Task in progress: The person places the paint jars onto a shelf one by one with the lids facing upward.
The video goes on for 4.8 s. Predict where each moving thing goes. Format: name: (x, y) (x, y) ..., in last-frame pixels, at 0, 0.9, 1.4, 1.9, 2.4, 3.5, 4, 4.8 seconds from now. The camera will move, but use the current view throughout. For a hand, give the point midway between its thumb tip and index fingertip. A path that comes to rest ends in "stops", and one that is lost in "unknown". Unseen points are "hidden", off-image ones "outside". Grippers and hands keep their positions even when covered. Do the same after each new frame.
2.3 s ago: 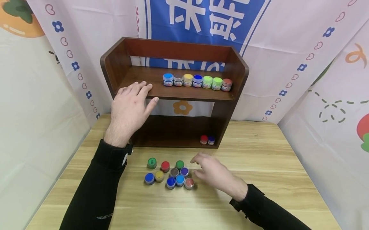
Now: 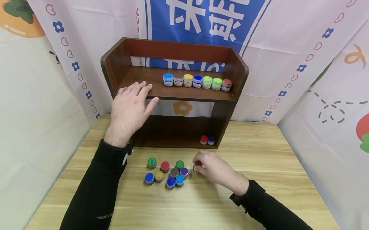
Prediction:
paint jar with reddish-brown lid: (198, 166) (197, 146) (196, 140) stops
right hand: (190, 166) (188, 145) (189, 138) (189, 135) (189, 135) (188, 136) (182, 145) (177, 171)

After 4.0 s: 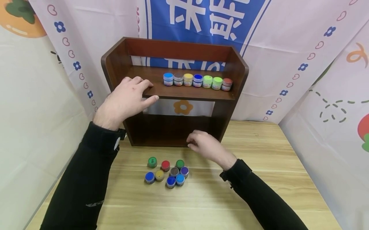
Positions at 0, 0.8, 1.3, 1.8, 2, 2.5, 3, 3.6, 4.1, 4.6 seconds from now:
paint jar with purple lid: (184, 172) (184, 172) (185, 171) (192, 170) (192, 170) (194, 166) (195, 156) (192, 144) (190, 136) (190, 134)
right hand: (183, 145) (178, 170) (178, 173) (183, 170) (183, 170) (185, 168) (186, 158) (184, 145) (182, 136) (183, 133)

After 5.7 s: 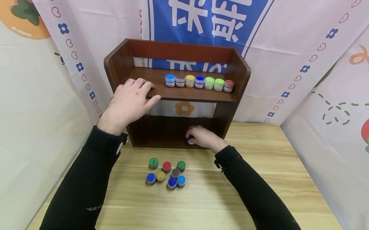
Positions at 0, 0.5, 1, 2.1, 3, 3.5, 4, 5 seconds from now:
paint jar with light blue lid: (181, 181) (181, 181) (181, 181) (181, 181) (184, 182) (187, 181) (188, 176) (185, 150)
right hand: (183, 139) (182, 139) (180, 146) (175, 178) (177, 184) (180, 182) (180, 177) (176, 151)

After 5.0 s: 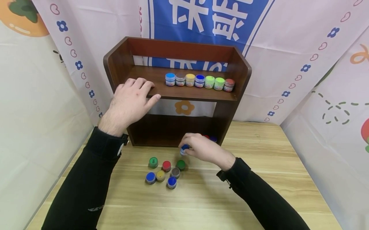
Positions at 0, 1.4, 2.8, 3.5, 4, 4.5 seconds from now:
paint jar with light blue lid: (184, 149) (183, 133) (183, 137) stops
right hand: (176, 151) (176, 132) (177, 137) (173, 143) (171, 155) (167, 170)

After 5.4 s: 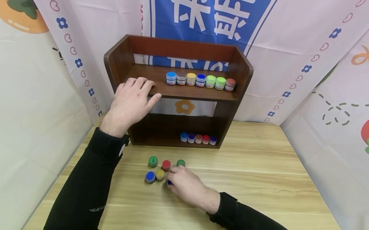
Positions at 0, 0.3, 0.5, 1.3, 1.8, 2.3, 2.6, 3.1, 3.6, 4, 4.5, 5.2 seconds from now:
paint jar with dark blue lid: (170, 183) (171, 186) (173, 188) (173, 183) (175, 164) (174, 148) (174, 139) (175, 132) (175, 130) (176, 131) (176, 135) (176, 136)
right hand: (163, 183) (163, 186) (165, 187) (166, 183) (167, 165) (166, 150) (165, 141) (167, 132) (168, 129) (168, 131) (169, 135) (168, 137)

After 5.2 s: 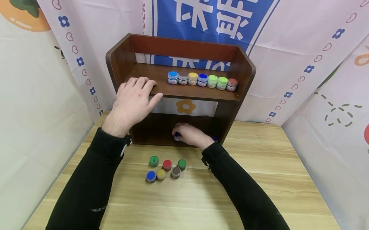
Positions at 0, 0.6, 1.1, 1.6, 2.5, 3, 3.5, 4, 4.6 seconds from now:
paint jar with dark gray lid: (176, 172) (176, 172) (176, 172) (176, 172) (174, 173) (174, 178) (174, 178) (173, 172) (172, 157)
right hand: (169, 137) (169, 139) (169, 149) (168, 160) (167, 172) (167, 179) (166, 178) (166, 172) (164, 157)

